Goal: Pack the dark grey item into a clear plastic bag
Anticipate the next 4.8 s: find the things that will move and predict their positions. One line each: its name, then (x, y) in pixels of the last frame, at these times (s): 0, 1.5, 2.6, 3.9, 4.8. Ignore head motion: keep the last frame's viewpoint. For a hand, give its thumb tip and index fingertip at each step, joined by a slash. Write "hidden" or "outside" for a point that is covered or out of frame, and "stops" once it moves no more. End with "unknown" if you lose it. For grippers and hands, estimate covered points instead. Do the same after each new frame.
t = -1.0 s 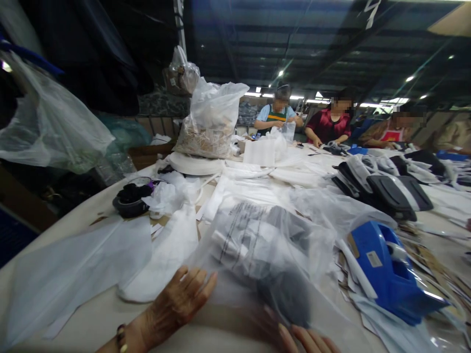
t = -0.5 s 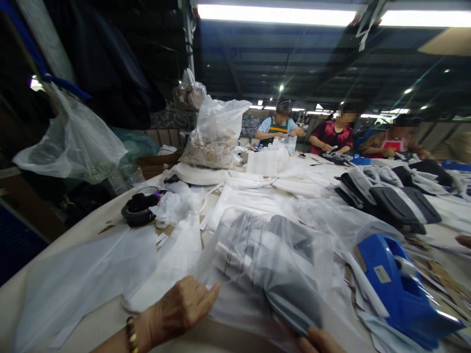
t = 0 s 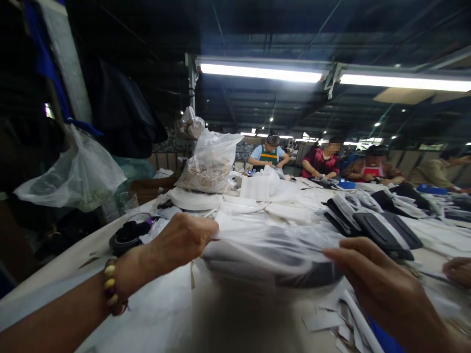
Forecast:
right hand: (344, 265)/(324, 258) (236, 258)/(225, 267) (297, 229)/(298, 232) (281, 224)/(285, 223) (277, 232)/(286, 233)

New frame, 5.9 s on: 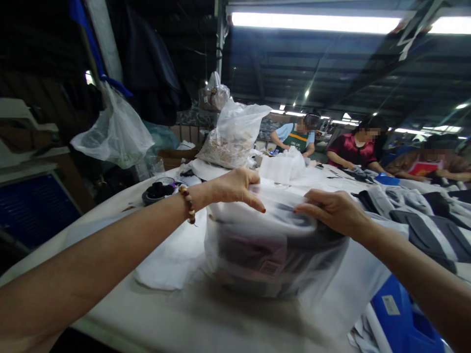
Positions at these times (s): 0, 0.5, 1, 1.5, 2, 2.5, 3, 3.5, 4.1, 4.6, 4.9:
dark grey item in a clear plastic bag: (274, 245) (278, 250) (280, 252) (270, 241) (258, 254) (259, 256) (261, 250) (263, 245) stops
left hand: (265, 213)/(249, 196) (256, 218)/(257, 211) (253, 211)/(250, 212) (236, 249)/(248, 247) (255, 313)/(270, 303) (249, 307)/(264, 302) (261, 289)/(257, 302) (259, 272)/(257, 276) (257, 268)/(254, 274) stops
right hand: (296, 210)/(308, 214) (312, 233)/(299, 217) (317, 241)/(313, 231) (312, 277)/(290, 258) (289, 324)/(271, 303) (289, 320)/(274, 309) (288, 295)/(282, 309) (277, 281)/(285, 302) (321, 311)/(327, 325) (343, 286)/(343, 304) (311, 276)/(320, 287)

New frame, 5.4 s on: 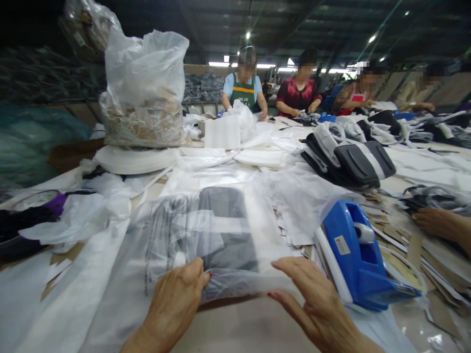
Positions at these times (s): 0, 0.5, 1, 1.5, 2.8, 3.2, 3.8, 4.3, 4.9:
dark grey item in a clear plastic bag: (202, 240) (204, 242) (203, 239) (200, 238) hidden hidden (200, 245) (192, 245) (193, 244)
right hand: (277, 285)/(275, 265) (271, 272)/(274, 276) (255, 276)/(258, 286) (252, 261)/(251, 260) (392, 260)/(390, 278) (414, 328)/(398, 324) (249, 321)/(259, 333) (221, 263)/(226, 265) (219, 301)/(207, 280)

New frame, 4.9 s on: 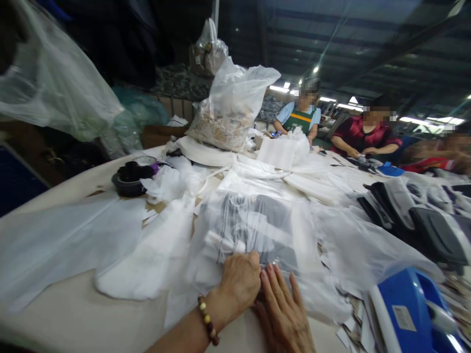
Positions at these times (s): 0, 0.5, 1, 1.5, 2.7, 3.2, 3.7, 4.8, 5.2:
dark grey item in a clear plastic bag: (250, 238) (249, 237) (249, 236) (250, 237) hidden hidden (240, 239) (240, 235) (241, 234)
left hand: (254, 266)/(255, 267) (178, 303)/(193, 293) (180, 255)/(175, 270) (194, 256)/(173, 270) unknown
right hand: (265, 299)/(263, 275) (273, 300)/(265, 275) (274, 304)/(264, 275) (276, 304)/(265, 276) outside outside (234, 298)/(240, 308) (283, 207)/(283, 201) (271, 205)/(275, 210)

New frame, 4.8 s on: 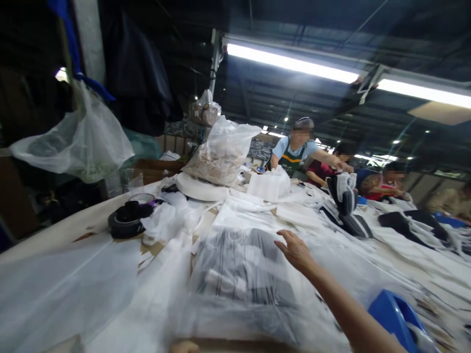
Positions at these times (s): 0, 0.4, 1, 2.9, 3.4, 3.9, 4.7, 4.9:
dark grey item in a clear plastic bag: (241, 273) (240, 272) (241, 271) (240, 282) (239, 287) stops
right hand: (277, 241)/(276, 235) (266, 240)/(270, 244) (250, 250)/(248, 236) outside outside outside/(304, 338) outside (317, 351)/(290, 329)

